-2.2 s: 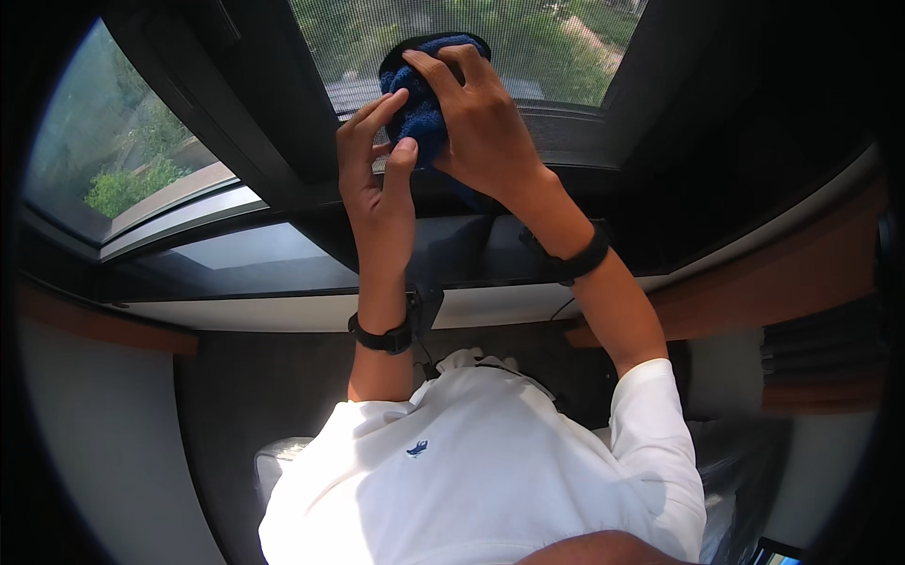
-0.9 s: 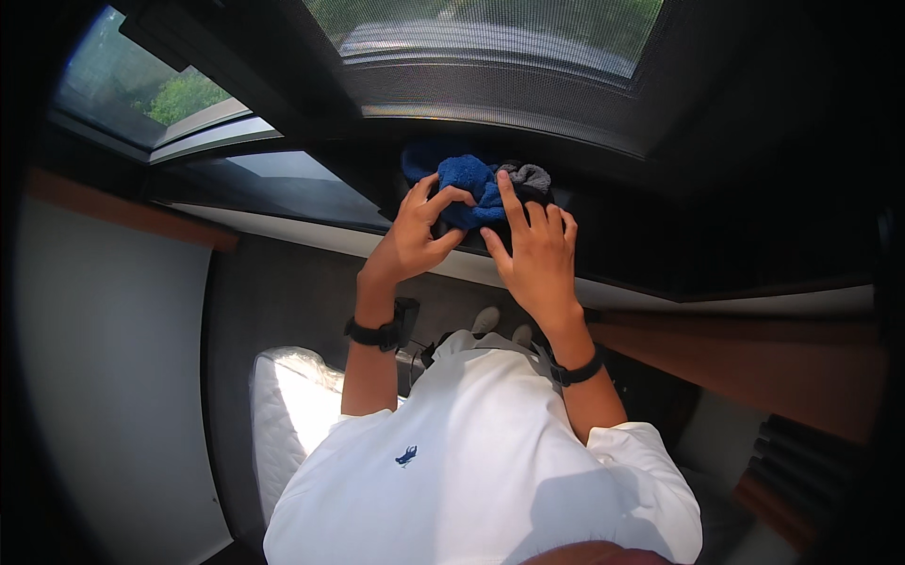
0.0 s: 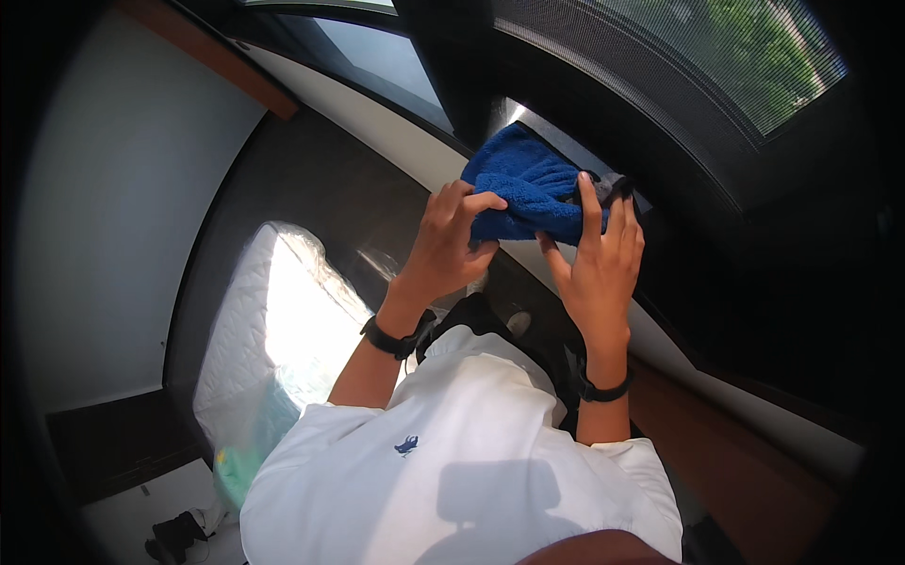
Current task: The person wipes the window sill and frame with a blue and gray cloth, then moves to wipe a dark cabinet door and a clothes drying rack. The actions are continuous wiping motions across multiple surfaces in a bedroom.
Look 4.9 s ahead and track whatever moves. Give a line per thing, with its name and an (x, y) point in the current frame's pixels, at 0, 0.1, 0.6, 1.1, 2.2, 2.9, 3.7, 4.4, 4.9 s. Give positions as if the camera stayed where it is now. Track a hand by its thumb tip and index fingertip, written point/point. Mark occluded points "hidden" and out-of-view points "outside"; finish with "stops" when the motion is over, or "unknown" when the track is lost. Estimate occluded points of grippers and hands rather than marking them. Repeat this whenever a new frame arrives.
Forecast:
blue and gray cloth: (534, 186) (516, 183) (580, 236) (567, 219) (497, 147) (495, 146) (530, 173) (438, 109) (434, 97)
left hand: (494, 242)/(498, 201) (476, 235)/(464, 187) (538, 288)/(537, 221) (531, 209)/(518, 156) (470, 109)/(462, 75) (530, 138)/(542, 113) (503, 112)/(498, 82) (430, 62)/(403, 43) (423, 49)/(390, 33)
right hand: (550, 235)/(582, 184) (523, 213)/(543, 149) (561, 271)/(620, 185) (624, 218)/(644, 217) (502, 209)/(544, 147) (521, 191)/(552, 167) (669, 205)/(701, 221) (450, 150)/(461, 93) (468, 149)/(470, 75)

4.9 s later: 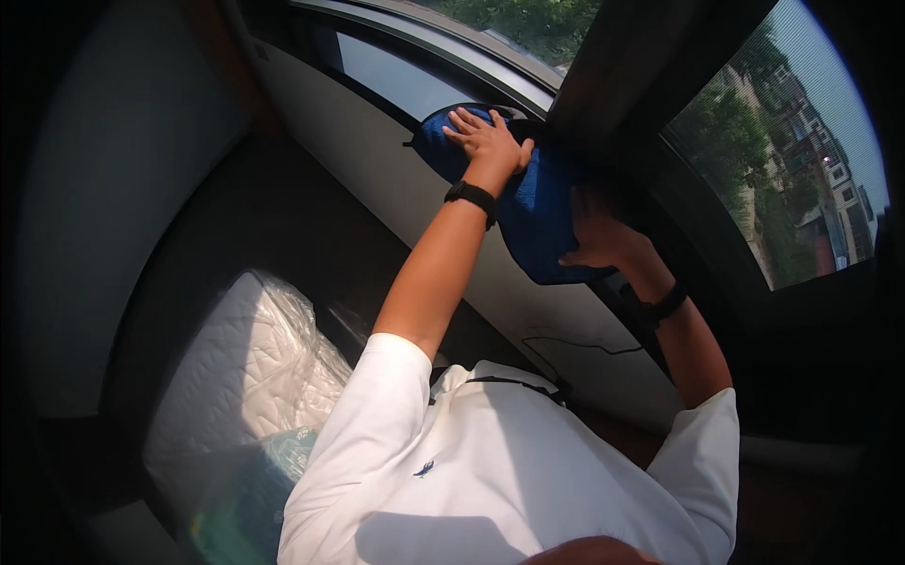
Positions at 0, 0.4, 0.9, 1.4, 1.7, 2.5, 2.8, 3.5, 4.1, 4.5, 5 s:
blue and gray cloth: (534, 198) (512, 165) (499, 156) (483, 162) (483, 155) (496, 166) (495, 153) (416, 94) (437, 92) (428, 88) (414, 76)
left hand: (527, 142)/(489, 108) (494, 117)/(454, 90) (488, 113)/(474, 95) (496, 117)/(484, 91) (487, 114)/(460, 89) (496, 133)/(478, 104) (496, 132)/(479, 99) (408, 61)/(409, 56) (427, 68)/(428, 57) (422, 64)/(426, 55) (409, 47)/(400, 38)
right hand: (567, 261)/(577, 189) (532, 213)/(555, 148) (494, 197)/(518, 127) (487, 198)/(517, 125) (478, 198)/(504, 138) (488, 211)/(526, 157) (494, 215)/(531, 156) (420, 137)/(452, 86) (438, 136)/(472, 87) (434, 125)/(457, 79) (411, 102)/(436, 62)

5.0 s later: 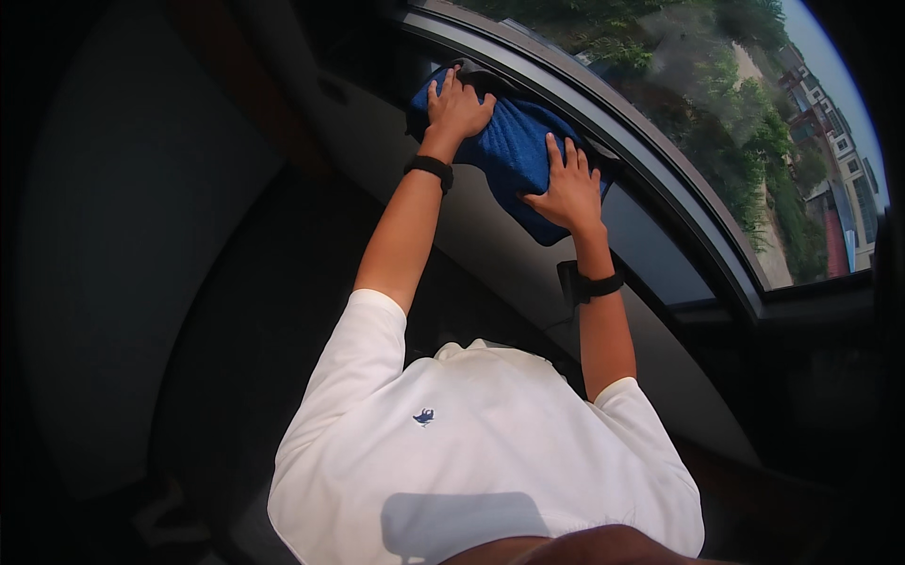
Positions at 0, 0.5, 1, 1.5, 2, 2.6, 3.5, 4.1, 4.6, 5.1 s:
blue and gray cloth: (513, 148) (507, 145) (508, 136) (478, 119) (494, 131) (494, 102) (260, 343) (275, 524) (257, 546) outside
left hand: (490, 96)/(465, 76) (498, 101)/(471, 88) (488, 106)/(461, 91) (464, 91)/(439, 76) (475, 114)/(455, 100) (451, 106)/(455, 101) (241, 342)/(236, 351) (271, 541)/(268, 547) (297, 554)/(300, 556) outside
right hand: (525, 197)/(552, 134) (517, 191)/(531, 126) (526, 182)/(536, 127) (497, 174)/(496, 124) (511, 176)/(513, 127) (507, 117)/(514, 90) (279, 340)/(282, 330) (272, 486)/(272, 488) (237, 543)/(237, 556) outside

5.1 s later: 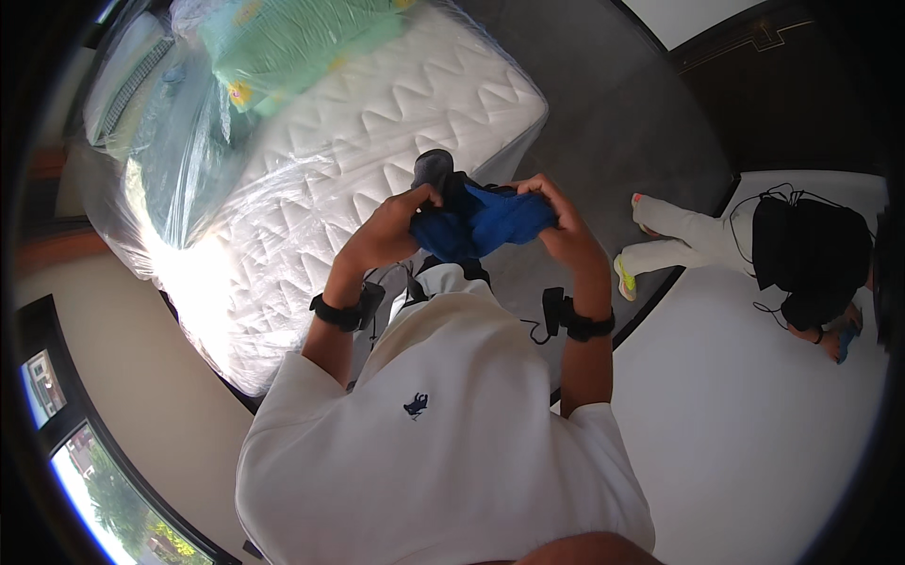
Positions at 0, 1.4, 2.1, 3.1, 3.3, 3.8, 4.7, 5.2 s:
blue and gray cloth: (478, 218) (703, 1) (759, 32) (795, 31) (776, 32) (774, 11) (762, 6) (772, 1)
left hand: (423, 232)/(438, 207) outside (750, 19)/(748, 23) (787, 33)/(791, 28) (770, 33)/(775, 31) (769, 10)/(772, 8) (759, 4)/(760, 3) (774, 8)/(777, 8)
right hand: (526, 223)/(513, 194) (723, 3)/outside (768, 42)/(753, 32) (793, 30)/(798, 31) (773, 30)/(779, 32) (770, 12)/(774, 13) (760, 8)/(763, 11) (771, 10)/(775, 10)

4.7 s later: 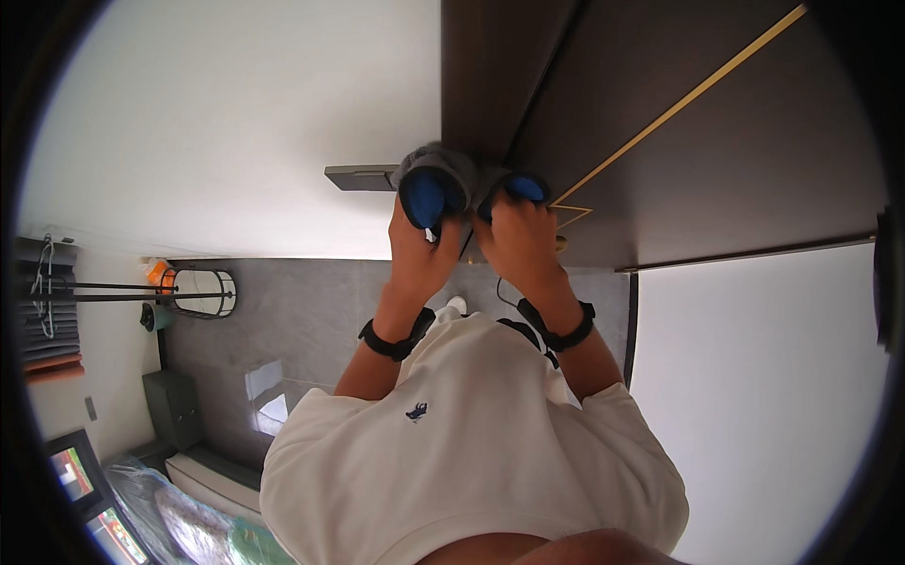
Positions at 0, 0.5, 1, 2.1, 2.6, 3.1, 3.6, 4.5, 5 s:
blue and gray cloth: (464, 184) (467, 114) (570, 189) (627, 214) (661, 234) (695, 228) (743, 253) (786, 288) (743, 290)
left hand: (451, 212)/(449, 190) (503, 170)/(512, 137) (538, 240)/(547, 218) (664, 243)/(645, 220) (809, 287)/(808, 264) (787, 306)/(788, 290) (810, 279)/(808, 266) (833, 298)/(832, 287) (805, 324)/(805, 315)
right hand: (469, 211)/(483, 194) (500, 194)/(511, 155) (549, 231)/(560, 201) (610, 237)/(612, 229) (648, 236)/(660, 216) (684, 219)/(702, 207) (736, 235)/(752, 233) (777, 267)/(788, 267) (736, 277)/(747, 270)

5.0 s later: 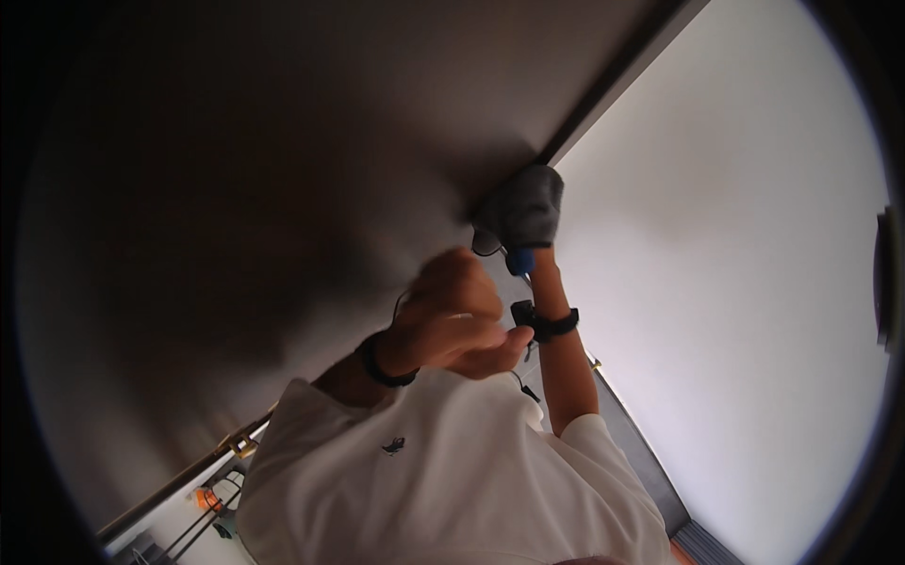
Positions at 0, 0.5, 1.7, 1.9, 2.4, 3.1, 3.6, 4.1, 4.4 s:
blue and gray cloth: (520, 212) (516, 142) (520, 80) (504, 126) (533, 75) (515, 98) (420, 121) (395, 225) (360, 258)
left hand: (506, 332)/(475, 329) (511, 172)/(511, 161) (518, 115)/(490, 93) (509, 147)/(481, 122) (519, 100)/(499, 50) (529, 130)/(532, 91) (429, 142)/(383, 130) (425, 228)/(405, 229) (370, 258)/(361, 260)
right hand: (493, 207)/(503, 184) (516, 156)/(520, 140) (531, 95)/(534, 67) (511, 137)/(511, 108) (523, 87)/(549, 63) (517, 92)/(546, 67) (422, 132)/(429, 77) (400, 242)/(389, 244) (381, 262)/(353, 258)

